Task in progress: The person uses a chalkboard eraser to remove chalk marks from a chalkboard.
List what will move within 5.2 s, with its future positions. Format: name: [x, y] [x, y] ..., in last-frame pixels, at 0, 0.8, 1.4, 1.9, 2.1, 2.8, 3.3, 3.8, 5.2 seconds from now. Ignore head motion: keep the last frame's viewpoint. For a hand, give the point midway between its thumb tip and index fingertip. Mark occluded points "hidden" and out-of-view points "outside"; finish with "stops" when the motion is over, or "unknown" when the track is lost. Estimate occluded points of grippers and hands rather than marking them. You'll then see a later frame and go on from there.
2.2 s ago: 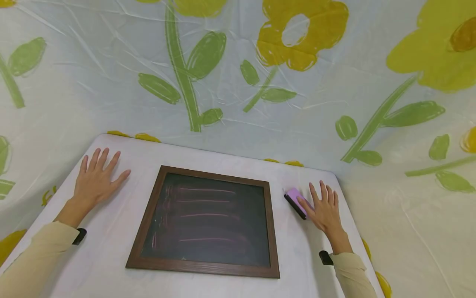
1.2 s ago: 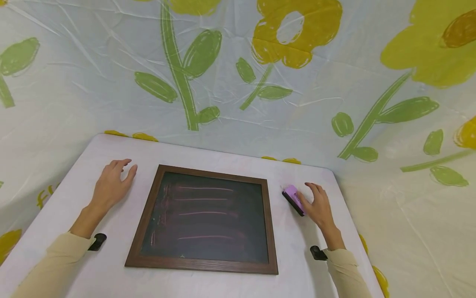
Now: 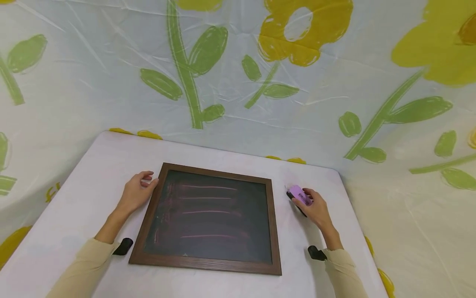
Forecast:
purple chalkboard eraser: [299, 198] [298, 198] [296, 195] [291, 191] [288, 190] [275, 187] [266, 186] [257, 187] [242, 188]
right hand: [307, 195] [306, 197] [305, 194] [300, 191] [297, 189] [283, 188] [272, 187] [263, 189] [248, 190]

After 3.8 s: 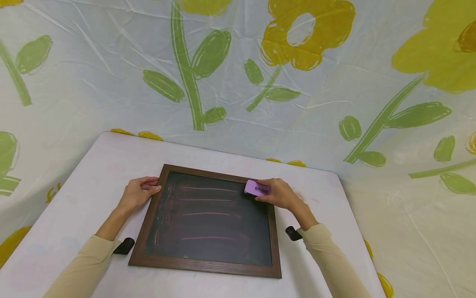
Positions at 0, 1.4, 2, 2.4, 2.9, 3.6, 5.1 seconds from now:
purple chalkboard eraser: [258, 190] [243, 190] [236, 189] [231, 188] [222, 187] [209, 187] [193, 186]
right hand: [263, 191] [249, 192] [242, 190] [237, 189] [228, 189] [216, 189] [200, 190]

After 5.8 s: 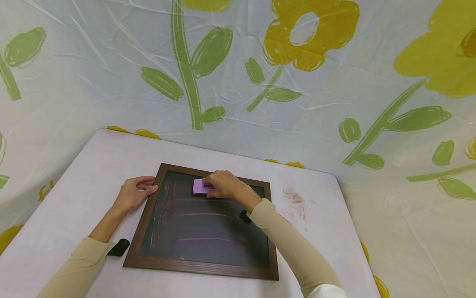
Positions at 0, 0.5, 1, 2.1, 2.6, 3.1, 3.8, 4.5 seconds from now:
purple chalkboard eraser: [205, 187] [216, 188] [228, 190] [245, 197] [244, 200] [242, 199] [231, 199] [219, 199]
right hand: [212, 191] [223, 192] [235, 194] [252, 199] [251, 202] [248, 202] [237, 201] [226, 201]

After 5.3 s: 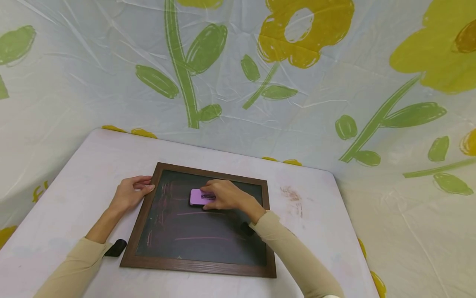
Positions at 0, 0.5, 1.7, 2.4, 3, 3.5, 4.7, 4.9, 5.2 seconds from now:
purple chalkboard eraser: [202, 198] [191, 197] [188, 197] [204, 197] [222, 199] [236, 202] [243, 217] [241, 217] [239, 217]
right hand: [210, 199] [198, 199] [195, 198] [211, 199] [229, 201] [242, 204] [249, 219] [247, 220] [245, 219]

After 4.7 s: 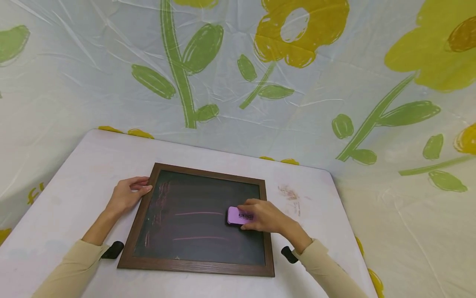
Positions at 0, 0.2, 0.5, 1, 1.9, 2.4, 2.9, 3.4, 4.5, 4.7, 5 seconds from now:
purple chalkboard eraser: [241, 217] [239, 217] [237, 216] [232, 215] [219, 213] [212, 212] [203, 211] [193, 213] [191, 213] [197, 213] [204, 213]
right hand: [247, 219] [245, 219] [243, 219] [237, 218] [225, 215] [218, 214] [210, 214] [200, 215] [199, 215] [203, 215] [211, 216]

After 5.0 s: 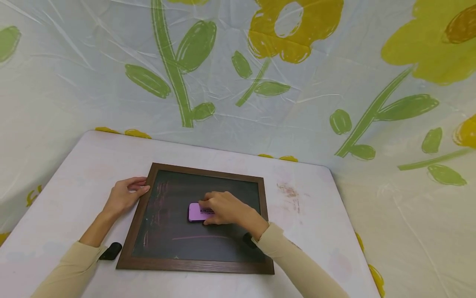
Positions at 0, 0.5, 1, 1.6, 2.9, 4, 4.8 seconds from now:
purple chalkboard eraser: [202, 213] [220, 214] [227, 218] [235, 231] [236, 241] [222, 235] [209, 234]
right hand: [209, 215] [226, 216] [234, 220] [241, 233] [243, 244] [228, 238] [216, 237]

